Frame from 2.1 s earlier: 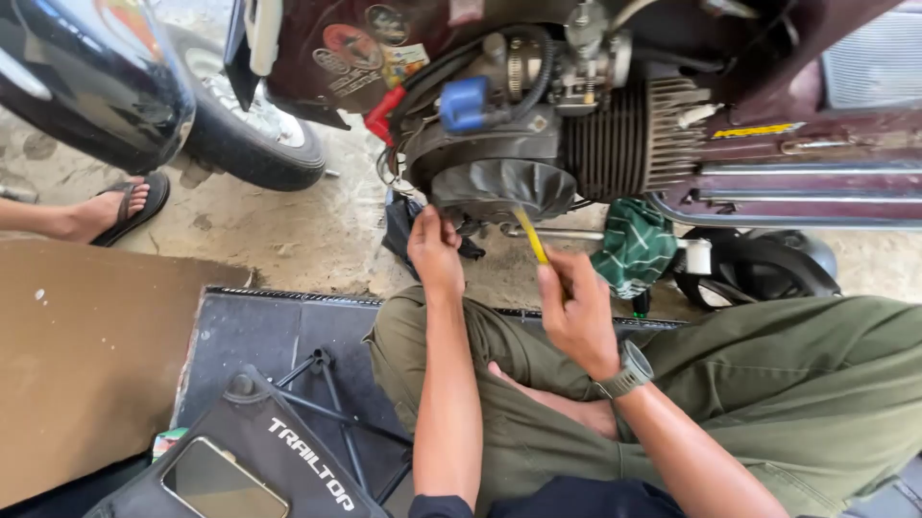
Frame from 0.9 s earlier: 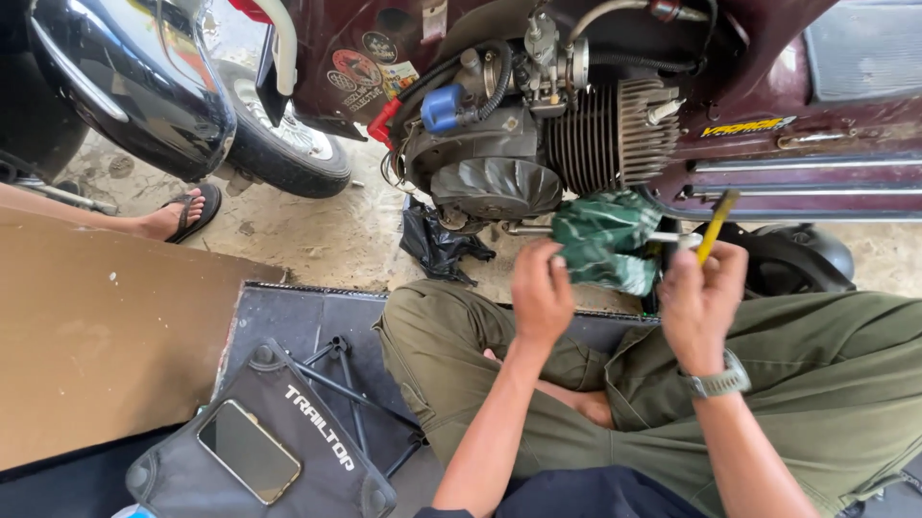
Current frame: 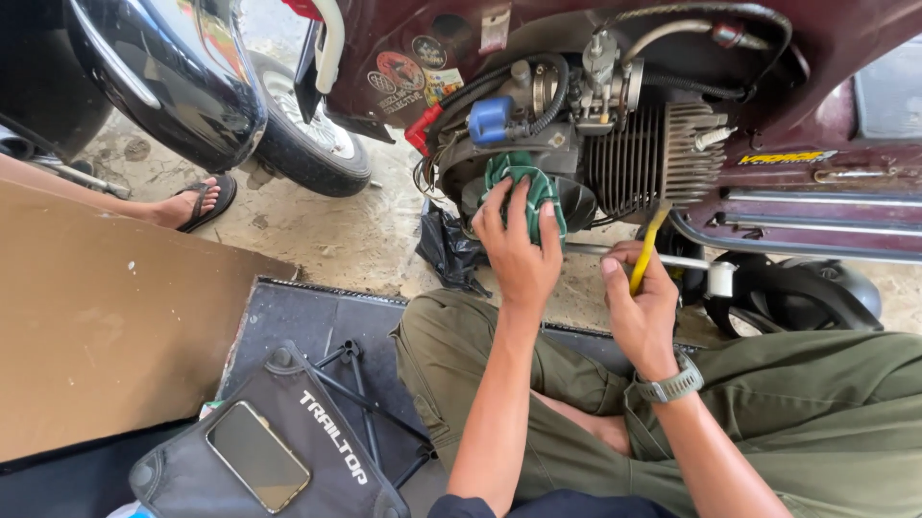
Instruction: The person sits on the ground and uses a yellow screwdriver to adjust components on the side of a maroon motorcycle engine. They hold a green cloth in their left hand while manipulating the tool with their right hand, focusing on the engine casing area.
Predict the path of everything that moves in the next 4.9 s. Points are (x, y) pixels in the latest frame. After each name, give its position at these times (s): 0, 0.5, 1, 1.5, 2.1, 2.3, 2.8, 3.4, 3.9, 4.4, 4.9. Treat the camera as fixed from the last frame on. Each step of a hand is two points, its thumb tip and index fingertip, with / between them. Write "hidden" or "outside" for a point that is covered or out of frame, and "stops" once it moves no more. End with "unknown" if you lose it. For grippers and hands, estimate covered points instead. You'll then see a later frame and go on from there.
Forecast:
yellow-handled brush tool: (647, 250) (671, 257) (677, 266) (688, 273) (694, 276) (696, 279) (684, 276) (681, 274) (673, 275) (672, 267) (679, 272)
left hand: (547, 205)/(528, 182) (540, 202)/(509, 178) (536, 207)/(504, 184) (528, 187)/(515, 189) (532, 193)/(517, 189) (529, 189)/(516, 197) (532, 196)/(518, 197) (529, 188)/(519, 197) (533, 191)/(519, 199) stops
right hand: (613, 263)/(608, 263) (641, 259)/(636, 261) (644, 263)/(641, 264) (655, 273)/(649, 275) (662, 274)/(655, 278) (663, 276)/(656, 280) (652, 274)/(647, 278) (648, 275)/(642, 279) (643, 272)/(638, 274) (646, 274)/(636, 276) (651, 277)/(642, 277)

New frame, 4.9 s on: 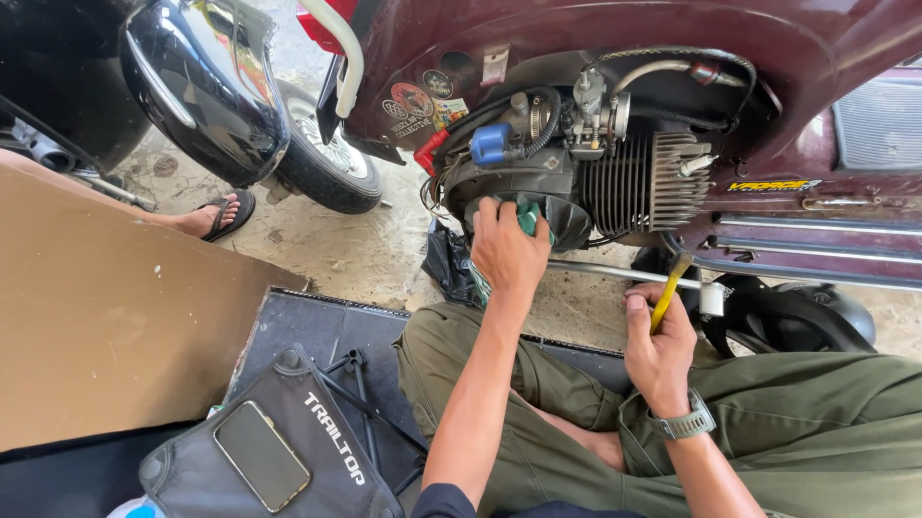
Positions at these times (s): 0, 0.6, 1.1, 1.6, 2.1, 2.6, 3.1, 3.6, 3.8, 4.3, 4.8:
yellow-handled brush tool: (668, 291) (667, 293) (662, 295) (658, 299) (655, 297) (651, 297) (657, 297) (653, 298) (668, 297) (647, 295) (661, 299)
right hand: (642, 295)/(633, 295) (640, 295)/(630, 295) (637, 297)/(626, 299) (636, 300)/(623, 300) (633, 299)/(622, 297) (628, 302)/(618, 300) (634, 300)/(623, 298) (630, 299)/(619, 299) (638, 302)/(630, 304) (619, 302)/(615, 303) (633, 305)/(626, 305)

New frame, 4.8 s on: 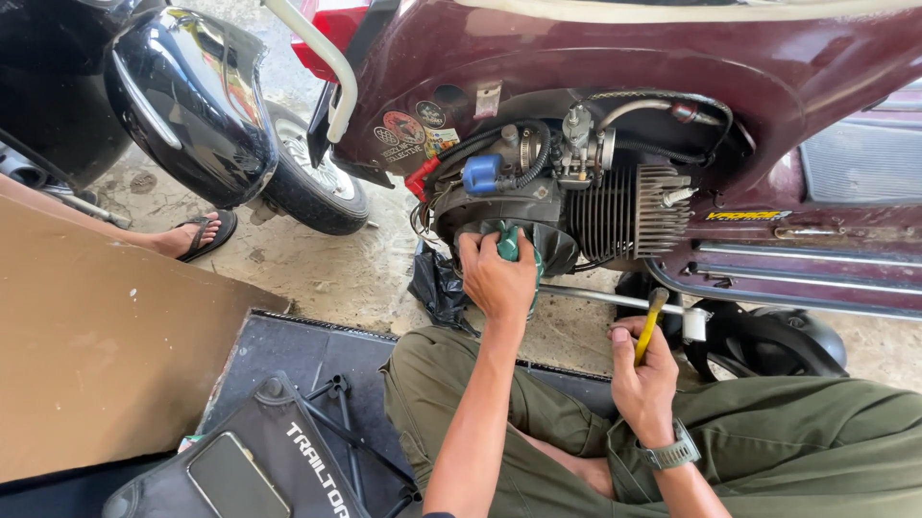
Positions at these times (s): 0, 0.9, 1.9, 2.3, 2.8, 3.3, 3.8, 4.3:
right hand: (621, 332)/(614, 332) (612, 332)/(606, 332) (614, 335)/(607, 335) (617, 336)/(611, 336) (618, 335)/(612, 335) (622, 331)/(616, 332) (640, 338)/(635, 340) (641, 329)/(633, 336)

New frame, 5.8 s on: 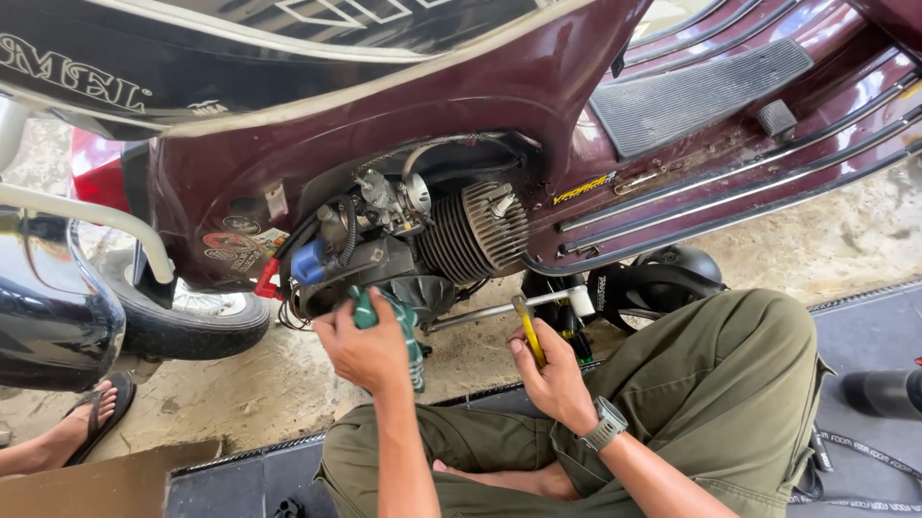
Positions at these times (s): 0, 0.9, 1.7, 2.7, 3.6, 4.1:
yellow-handled brush tool: (529, 329) (529, 339) (531, 335) (531, 339) (515, 316) (448, 328)
green checkered cloth: (389, 322) (399, 325) (397, 329) (402, 331) (376, 349) (392, 365)
left hand: (374, 292)/(358, 304) (374, 293)/(369, 306) (380, 298)/(366, 307) (372, 294)/(366, 300) (326, 352)/(321, 354) (338, 350)/(347, 340)
right hand: (514, 341)/(514, 350) (517, 347)/(511, 353) (517, 347)/(514, 353) (516, 348)/(517, 357) (512, 334)/(514, 306) (459, 342)/(453, 322)

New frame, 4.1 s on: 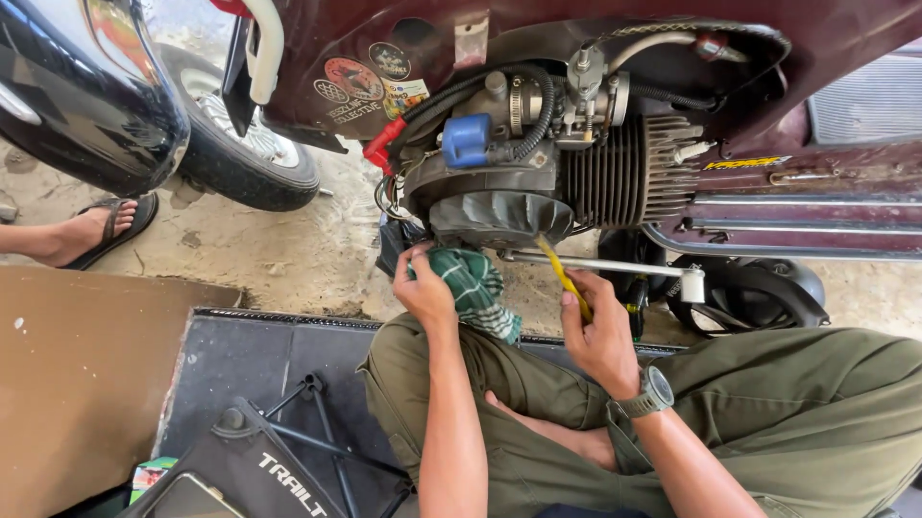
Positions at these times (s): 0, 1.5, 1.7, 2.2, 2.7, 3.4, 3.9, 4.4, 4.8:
yellow-handled brush tool: (560, 275) (530, 238) (533, 242) (536, 245) (527, 236) (533, 239) (540, 252) (545, 253) (549, 254)
left hand: (419, 255)/(431, 246) (436, 231)/(442, 238) (435, 232)/(440, 237) (436, 234)/(439, 239) (435, 235)/(439, 239) (434, 236)/(437, 238) (437, 235)/(439, 237) (439, 233)/(439, 236) (444, 234)/(443, 234)
right hand: (568, 295)/(569, 271) (540, 262)/(534, 255) (547, 267)/(539, 260) (551, 271)/(542, 260) (540, 259)/(533, 247) (545, 267)/(539, 255) (550, 274)/(544, 264) (556, 275)/(550, 263) (557, 279)/(551, 269)

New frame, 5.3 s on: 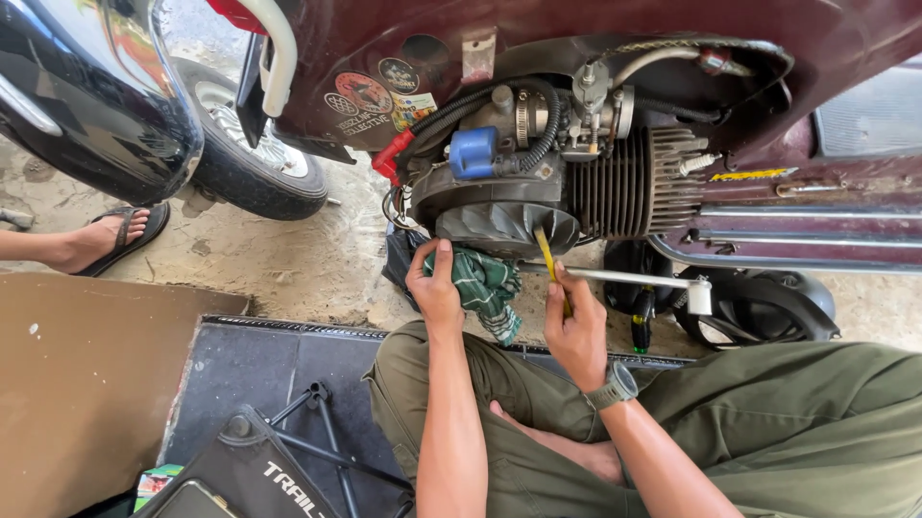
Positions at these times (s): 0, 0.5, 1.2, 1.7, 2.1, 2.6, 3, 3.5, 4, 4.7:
yellow-handled brush tool: (549, 262) (546, 262) (544, 256) (543, 262) (544, 264) (542, 263) (549, 265) (608, 291) (591, 291) (569, 316)
green checkered cloth: (486, 286) (485, 291) (484, 290) (481, 289) (484, 305) (486, 299) (486, 295) (492, 312) (508, 320) (518, 323)
left hand: (448, 241)/(448, 242) (445, 241)/(447, 243) (442, 243)/(444, 243) (438, 240)/(443, 245) (433, 243)/(443, 247) (445, 245)/(448, 248) (440, 244)/(442, 248) (448, 267)/(452, 274) (484, 272)/(475, 277) (500, 267)/(493, 272)
right hand: (556, 289)/(552, 278) (552, 287)/(547, 276) (548, 282)/(546, 272) (548, 288)/(545, 273) (552, 289)/(545, 270) (550, 291)/(545, 268) (560, 293)/(554, 267) (601, 305)/(607, 297) (592, 306)/(599, 315) (576, 325)/(576, 324)

